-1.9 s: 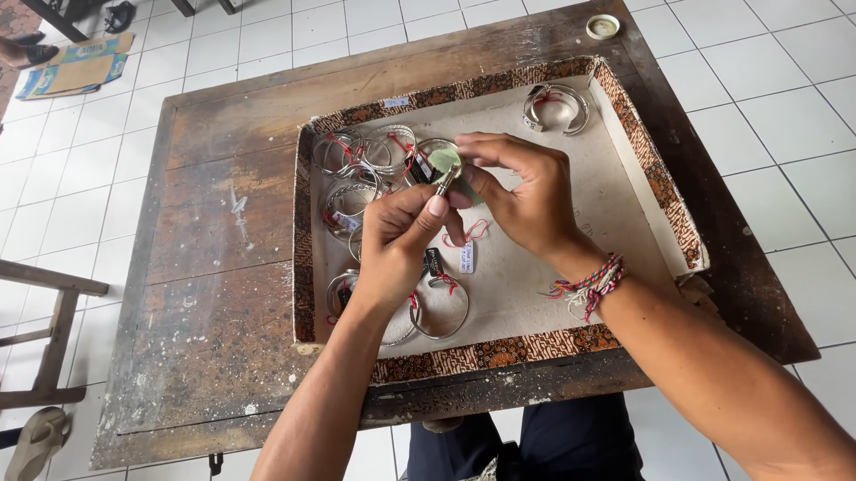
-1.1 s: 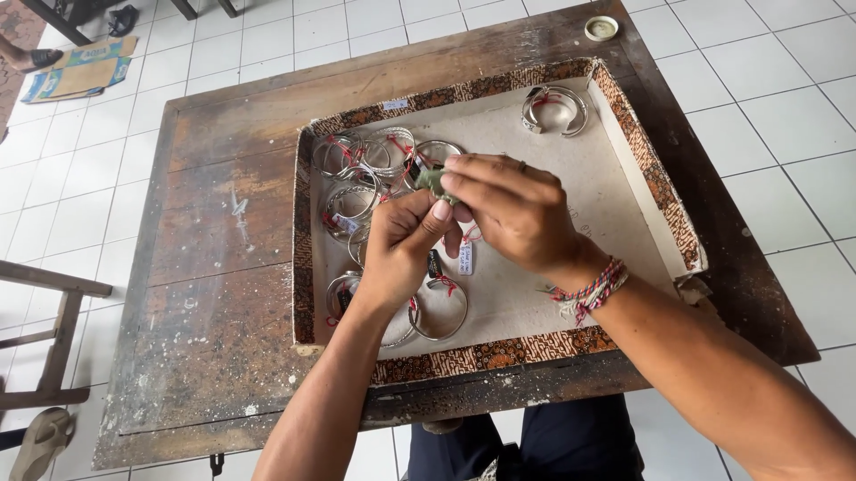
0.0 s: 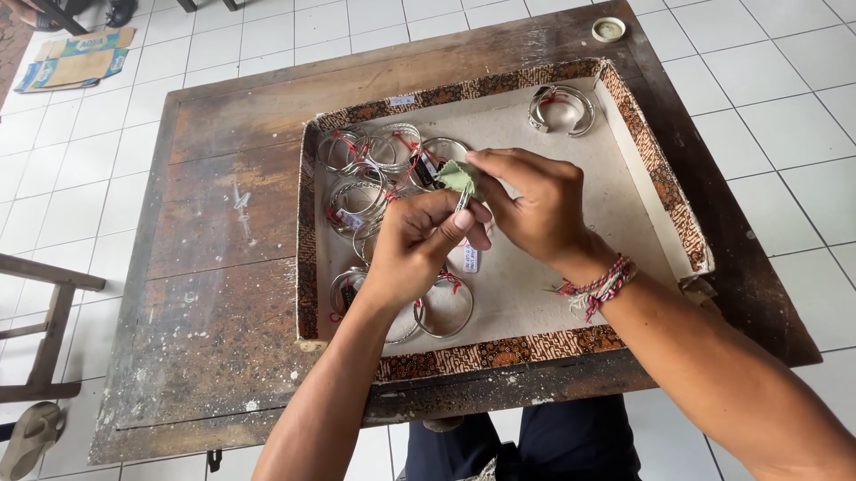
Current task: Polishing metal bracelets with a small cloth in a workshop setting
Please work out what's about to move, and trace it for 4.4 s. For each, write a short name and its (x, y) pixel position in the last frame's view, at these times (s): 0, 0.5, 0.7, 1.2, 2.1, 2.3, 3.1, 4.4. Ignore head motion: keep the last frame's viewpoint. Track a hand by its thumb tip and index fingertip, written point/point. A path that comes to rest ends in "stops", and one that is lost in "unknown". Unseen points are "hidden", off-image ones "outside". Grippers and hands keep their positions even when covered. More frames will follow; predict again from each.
silver cuff bracelet with white tag: (464, 200) (467, 204) (467, 200) (447, 180) (455, 201) (461, 197) (475, 212) (464, 203)
small green polishing cloth: (457, 178) (463, 184) (461, 182) (473, 177) (489, 215) (502, 205) (500, 233) (492, 224)
left hand: (478, 212)/(493, 222) (474, 211)/(490, 216) (472, 212)/(485, 218) (444, 191)/(465, 199) (459, 195)/(469, 190) (448, 190)/(465, 223) (484, 213)/(478, 240) (460, 200)/(462, 225)
right hand: (478, 169)/(465, 156) (478, 177)/(458, 169) (480, 170)/(460, 167) (489, 169)/(460, 160) (480, 187)/(481, 208) (490, 171)/(491, 200) (474, 203)/(477, 222) (479, 205)/(486, 236)

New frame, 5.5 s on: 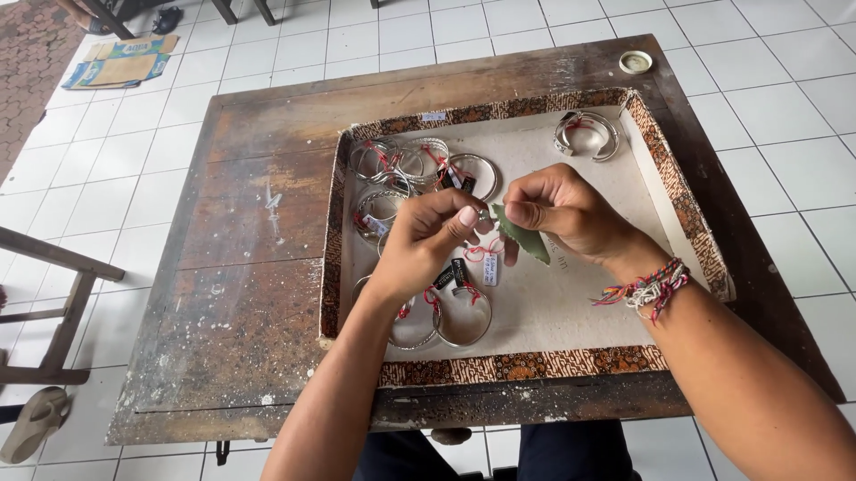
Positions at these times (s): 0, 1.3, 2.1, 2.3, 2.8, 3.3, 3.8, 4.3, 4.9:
silver cuff bracelet with white tag: (484, 218) (509, 221) (507, 224) (507, 224) (500, 214) (500, 217) (506, 222) (496, 216) (493, 205)
small green polishing cloth: (522, 235) (543, 224) (542, 228) (537, 226) (519, 203) (525, 211) (540, 222) (531, 221) (523, 182)
left hand: (475, 210)/(486, 222) (500, 211)/(500, 241) (491, 212)/(501, 245) (492, 213)/(500, 244) (487, 206)/(494, 243) (487, 208)/(494, 242) (490, 218)/(493, 249) (473, 204)/(486, 237) (478, 201)/(491, 232)
right hand: (500, 210)/(517, 240) (534, 205)/(544, 241) (542, 205)/(536, 242) (538, 207)/(533, 237) (515, 217)/(521, 213) (516, 224)/(520, 217) (538, 211)/(534, 234) (535, 209)/(523, 230) (501, 200)/(504, 178)

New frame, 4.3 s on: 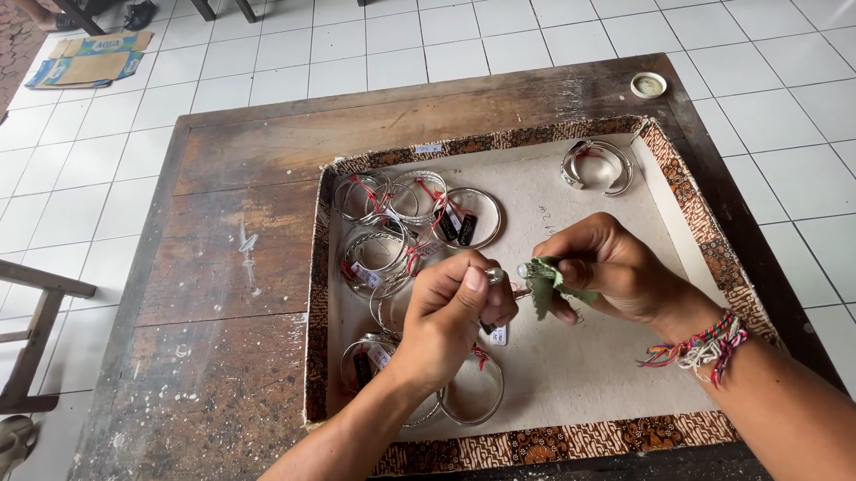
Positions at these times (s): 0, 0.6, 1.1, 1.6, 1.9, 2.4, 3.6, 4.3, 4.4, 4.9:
silver cuff bracelet with white tag: (506, 278) (502, 262) (491, 252) (507, 262) (519, 269) stops
small green polishing cloth: (547, 285) (535, 236) (513, 257) (512, 256) (517, 252) stops
left hand: (480, 267)/(494, 302) (484, 260)/(499, 293) (473, 253)/(491, 286) (498, 266)/(508, 299) (513, 279)/(521, 305) (520, 290)/(525, 307) (511, 276)/(518, 308) (521, 286)/(523, 314) (522, 288)/(523, 313) (517, 280)/(523, 299)
right hand: (553, 273)/(537, 292) (510, 255)/(513, 230) (524, 254)/(511, 232) (523, 248)/(515, 241) (527, 246)/(521, 236) (528, 244)/(526, 237) (535, 246)/(526, 237) (529, 246)/(526, 230) (532, 244)/(527, 235) (525, 247)/(525, 235)

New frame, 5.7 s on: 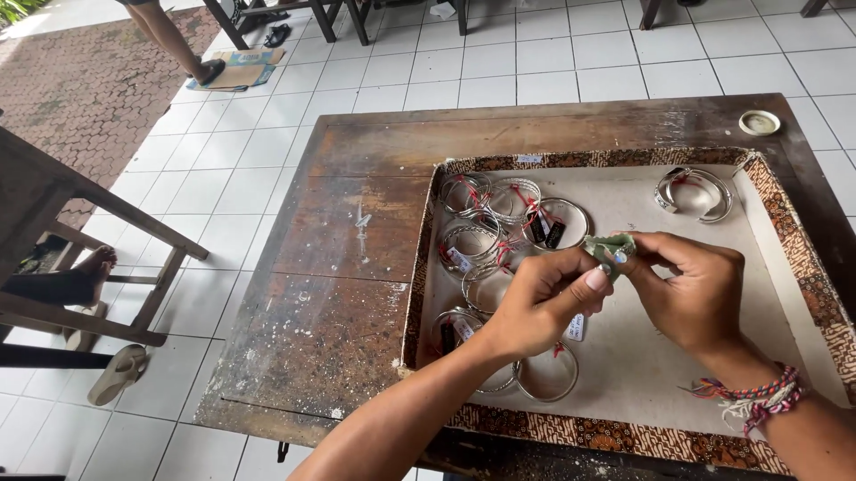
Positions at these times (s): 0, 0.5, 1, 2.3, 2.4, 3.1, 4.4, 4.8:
silver cuff bracelet with white tag: (610, 262) (607, 262) (609, 260) (605, 258) (600, 255) (598, 254) (593, 247) (572, 240)
left hand: (602, 275)/(599, 298) (598, 271)/(600, 292) (600, 269)/(606, 288) (598, 264)/(605, 289) (593, 258)/(604, 285) (595, 260)/(604, 286) (580, 251)/(598, 276) (547, 233)/(577, 255)
right hand: (616, 254)/(621, 236) (621, 252)/(623, 235) (618, 252)/(621, 234) (620, 248)/(616, 241) (620, 248)/(616, 239) (618, 249)/(617, 237) (615, 249)/(612, 241) (610, 248)/(602, 258)

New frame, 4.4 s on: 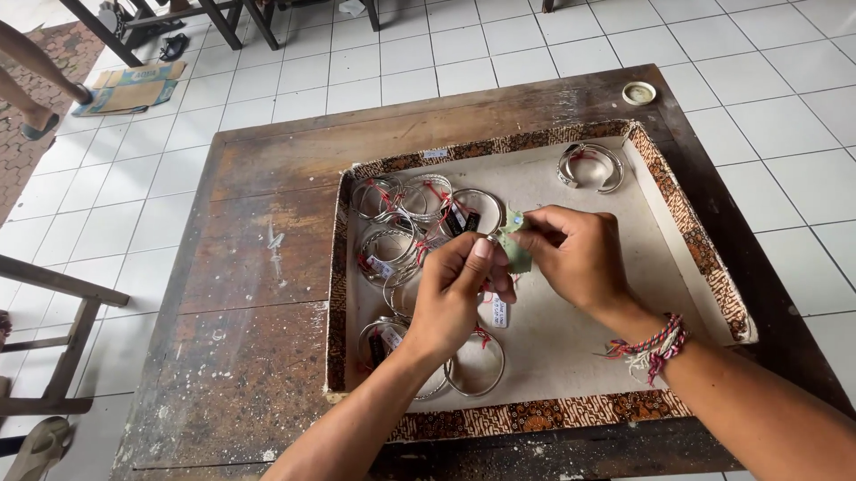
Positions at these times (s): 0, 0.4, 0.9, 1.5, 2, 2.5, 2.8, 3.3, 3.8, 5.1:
silver cuff bracelet with white tag: (498, 235) (478, 231) (485, 229) (491, 217) (492, 216) (494, 214) (493, 217) (501, 219) (512, 224) (504, 226)
small green polishing cloth: (514, 244) (513, 244) (523, 241) (523, 229) (522, 228) (524, 227) (525, 230) (529, 234) (529, 227) (515, 219)
left hand: (485, 241)/(507, 262) (453, 228)/(486, 245) (472, 232)/(492, 219) (480, 222)/(499, 219) (483, 219)/(500, 216) (483, 220)/(501, 215) (483, 222)/(501, 217) (491, 225)/(509, 221) (506, 236)/(523, 245) (497, 231)/(513, 250)
right hand: (521, 232)/(517, 225) (513, 233)/(509, 244) (519, 219)/(515, 227) (518, 208)/(513, 212) (513, 211)/(511, 213) (517, 212)/(516, 213) (516, 217)/(513, 215) (522, 225)/(520, 217) (530, 225)/(526, 219) (529, 224)/(511, 200)

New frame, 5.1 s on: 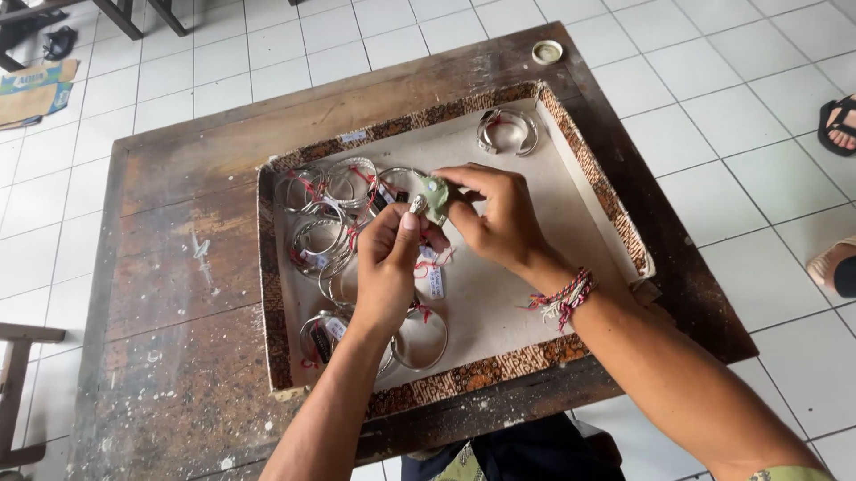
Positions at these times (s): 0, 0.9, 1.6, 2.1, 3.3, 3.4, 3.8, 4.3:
small green polishing cloth: (433, 195) (437, 203) (444, 204) (443, 204) (445, 209) (446, 212) stops
right hand: (447, 198)/(427, 178) (445, 197)/(441, 185) (447, 197)/(440, 196) (452, 196)/(448, 191) (448, 199)/(446, 190) (443, 200)/(442, 197) (443, 202)/(441, 204) (444, 198)/(443, 197)

